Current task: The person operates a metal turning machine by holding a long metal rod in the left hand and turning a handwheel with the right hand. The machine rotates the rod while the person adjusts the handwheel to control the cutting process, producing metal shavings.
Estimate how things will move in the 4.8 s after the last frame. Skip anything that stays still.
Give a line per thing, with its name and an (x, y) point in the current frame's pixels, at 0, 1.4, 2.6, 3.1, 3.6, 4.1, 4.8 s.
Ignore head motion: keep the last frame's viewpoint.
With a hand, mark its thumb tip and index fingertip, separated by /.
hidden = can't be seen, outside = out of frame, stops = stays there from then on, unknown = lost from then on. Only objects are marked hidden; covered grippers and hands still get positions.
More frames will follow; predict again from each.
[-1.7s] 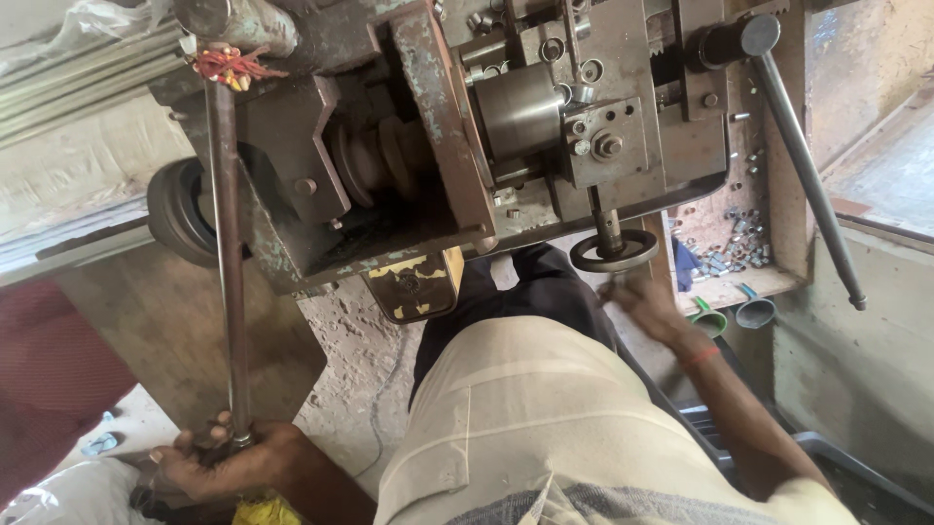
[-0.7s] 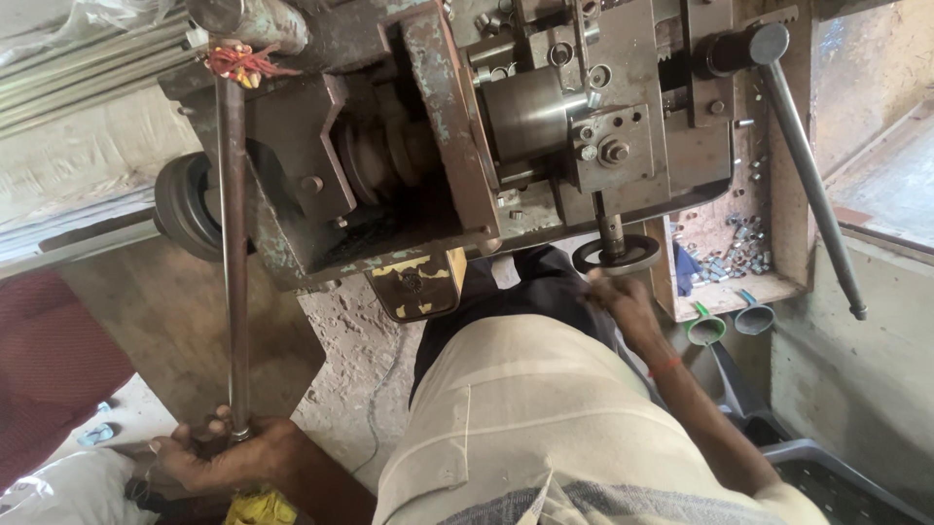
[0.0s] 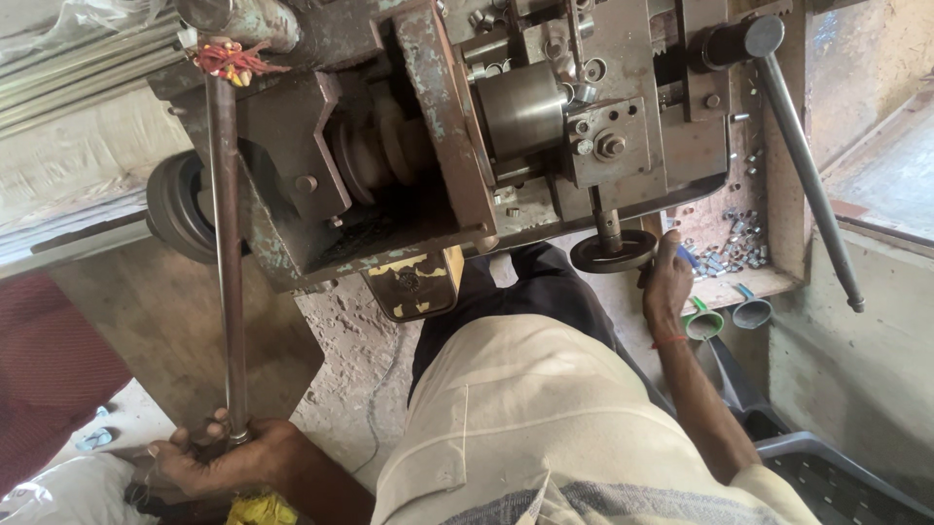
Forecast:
left hand: (156, 453)/(172, 441) (150, 447)/(168, 435) (154, 447)/(170, 436) (234, 414)/(180, 447) (155, 449)/(176, 437) stops
right hand: (676, 233)/(644, 270) (624, 261)/(620, 250) (592, 261)/(589, 256) (607, 260)/(596, 249) (634, 258)/(626, 254) (672, 240)/(634, 255) (569, 265)/(572, 252)

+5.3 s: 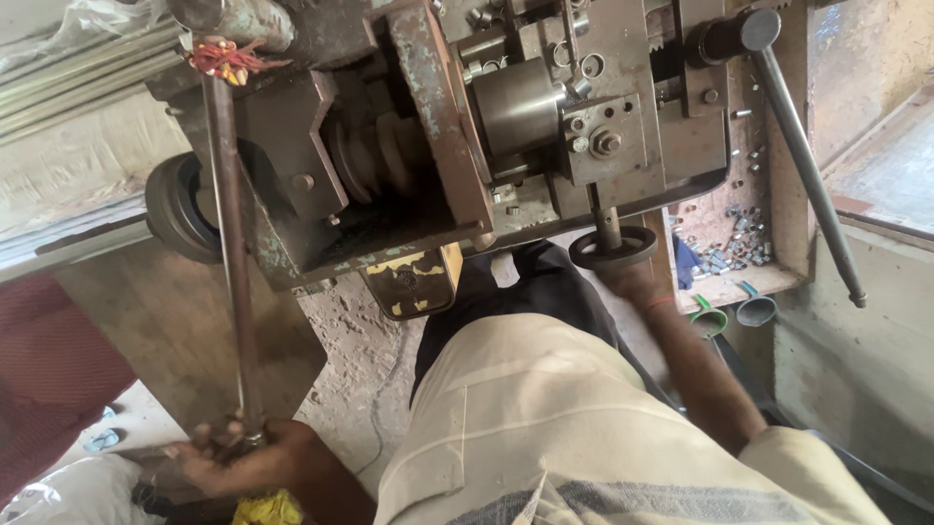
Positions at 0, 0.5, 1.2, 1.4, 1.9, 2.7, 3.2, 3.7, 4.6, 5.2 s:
left hand: (222, 419)/(175, 447) (158, 450)/(175, 440) (165, 452)/(176, 441) (165, 452)/(179, 439) (170, 451)/(179, 439) (167, 458)/(167, 447) (167, 452)/(176, 441) (166, 453)/(179, 440) (226, 421)/(178, 445) (256, 416)/(206, 450)
right hand: (587, 255)/(589, 246) (642, 268)/(631, 266) (686, 229)/(652, 262) (642, 252)/(622, 281) (609, 280)/(605, 288) (611, 261)/(610, 256) (679, 231)/(643, 259) (623, 260)/(615, 277) (587, 254)/(577, 242) (609, 258)/(609, 244)

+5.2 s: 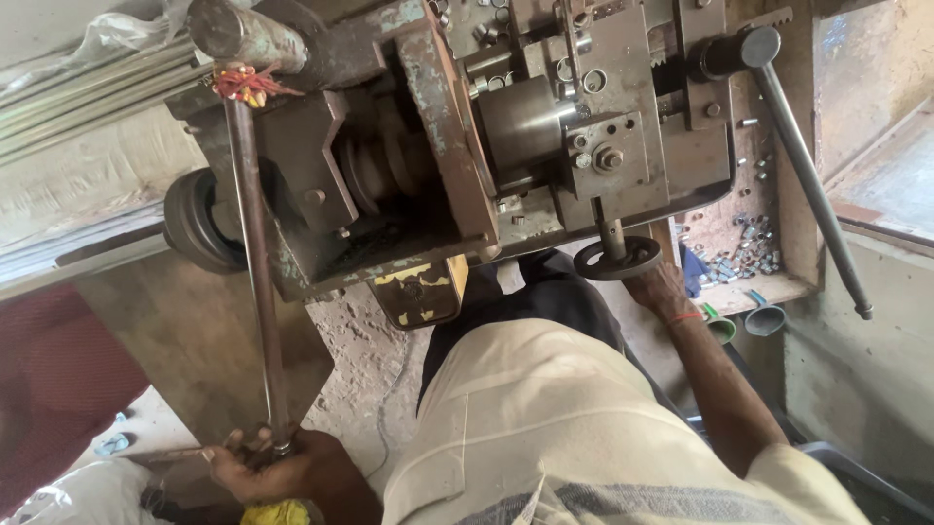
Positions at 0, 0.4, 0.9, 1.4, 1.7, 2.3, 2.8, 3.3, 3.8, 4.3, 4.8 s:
long steel lever rod: (260, 274) (260, 271) (244, 270) (239, 276) (250, 269) (248, 271) (247, 267) (261, 264) (265, 269) stops
left hand: (265, 418)/(216, 452) (269, 423)/(221, 451) (184, 467)/(190, 448) (176, 465)/(186, 452) (182, 456)/(189, 444) (216, 440)/(184, 448) (232, 421)/(184, 451) (263, 414)/(211, 443) (263, 414)/(212, 446) (219, 451)/(230, 428) (234, 447)/(221, 433)
right hand: (614, 262)/(614, 248) (590, 262)/(590, 242) (572, 266)/(582, 267) (586, 270)/(586, 270) (669, 242)/(639, 272) (691, 232)/(655, 270) (638, 256)/(635, 254) (622, 254)/(617, 247) (604, 258)/(600, 237) (601, 260)/(594, 252) (602, 257)/(600, 248)

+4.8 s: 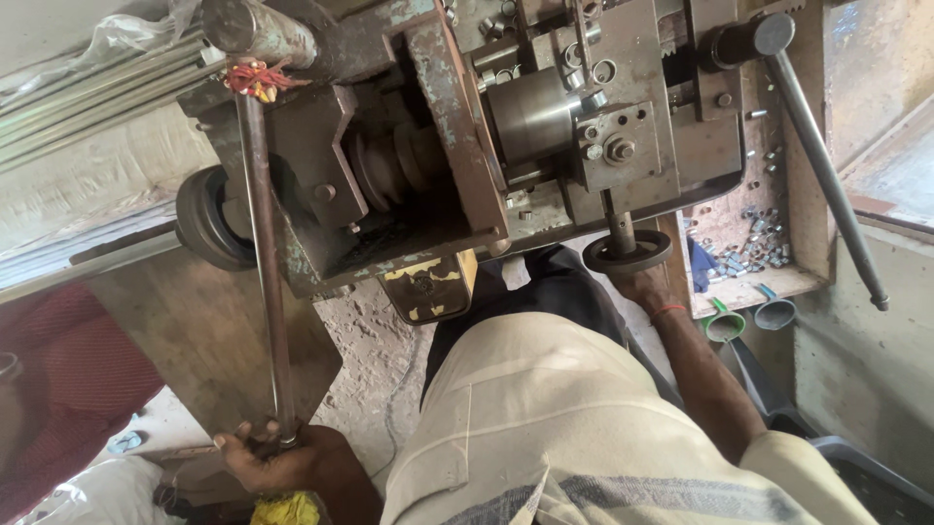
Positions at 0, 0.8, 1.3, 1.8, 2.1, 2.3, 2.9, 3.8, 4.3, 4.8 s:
left hand: (237, 446)/(224, 431) (313, 424)/(271, 426) (292, 417)/(245, 444) (246, 418)/(197, 452) (230, 445)/(202, 446) (199, 467)/(201, 439) (200, 464)/(204, 436) (200, 467)/(202, 438) (228, 433)/(196, 447) (251, 427)/(208, 448)
right hand: (605, 257)/(603, 248) (595, 266)/(591, 254) (589, 265)/(586, 258) (650, 273)/(643, 277) (624, 280)/(613, 290) (652, 262)/(648, 253) (684, 247)/(646, 263) (697, 231)/(664, 268) (585, 271)/(592, 263) (601, 268)/(602, 265)

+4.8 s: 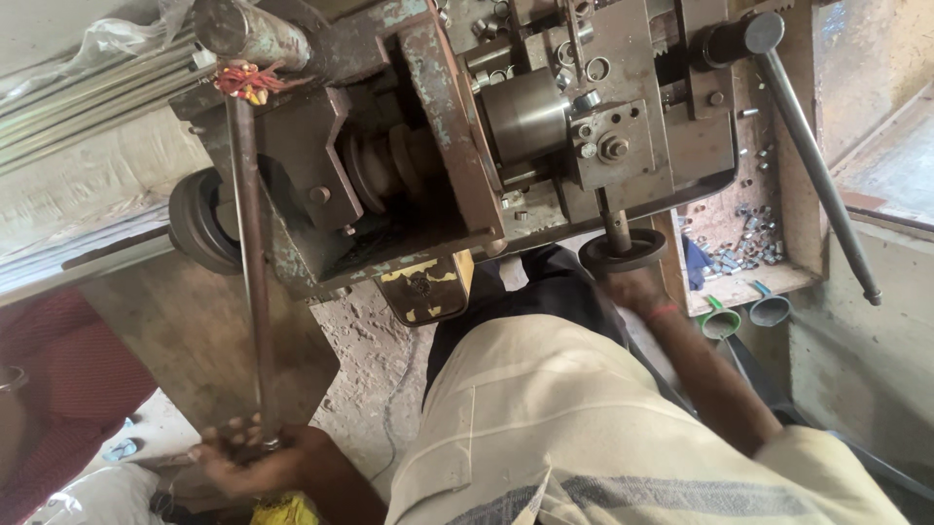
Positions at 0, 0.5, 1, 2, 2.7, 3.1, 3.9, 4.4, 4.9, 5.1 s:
long steel lever rod: (255, 273) (278, 276) (265, 275) (256, 279) (253, 275) (253, 273) (274, 270) (276, 277) stops
left hand: (247, 429)/(204, 451) (246, 452)/(260, 427) (222, 461)/(231, 434) (229, 447)/(199, 454) (195, 468)/(194, 440) (205, 471)/(195, 444) (316, 434)/(259, 451) (298, 434)/(254, 440) (265, 445)/(279, 423) (269, 445)/(283, 424)
right hand: (598, 266)/(598, 262) (594, 270)/(585, 257) (582, 269)/(585, 263) (672, 244)/(643, 251) (698, 231)/(665, 270) (619, 266)/(614, 285) (641, 258)/(645, 236) (609, 259)/(607, 244) (591, 294)/(597, 288) (612, 260)/(615, 245)

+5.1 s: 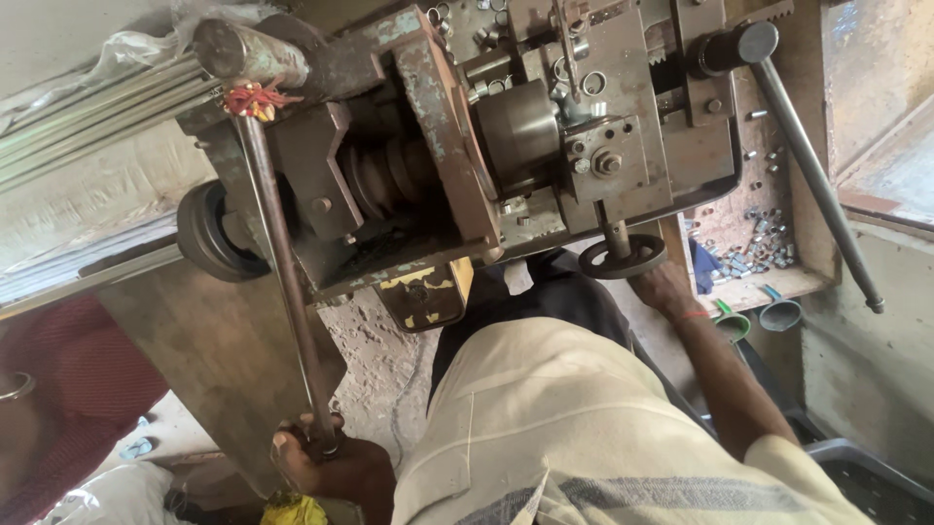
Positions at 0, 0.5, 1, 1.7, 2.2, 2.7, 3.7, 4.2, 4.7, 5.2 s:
long steel lever rod: (287, 283) (284, 281) (267, 280) (253, 291) (255, 289) (256, 288) (253, 288) (260, 277) (272, 280) (255, 280)
left hand: (275, 443)/(289, 423) (269, 444)/(279, 423) (279, 424)/(233, 456) (195, 472)/(199, 449) (198, 464)/(199, 454) (198, 460)/(196, 449) (197, 464)/(193, 452) (243, 426)/(190, 459) (226, 473)/(224, 446) (192, 463)/(197, 448)
right hand: (616, 260)/(620, 246) (596, 271)/(585, 257) (573, 276)/(583, 271) (638, 266)/(636, 260) (630, 268)/(626, 263) (674, 254)/(644, 283) (683, 243)/(658, 281) (665, 272)/(658, 291) (627, 263)/(626, 250) (639, 263)/(634, 260)

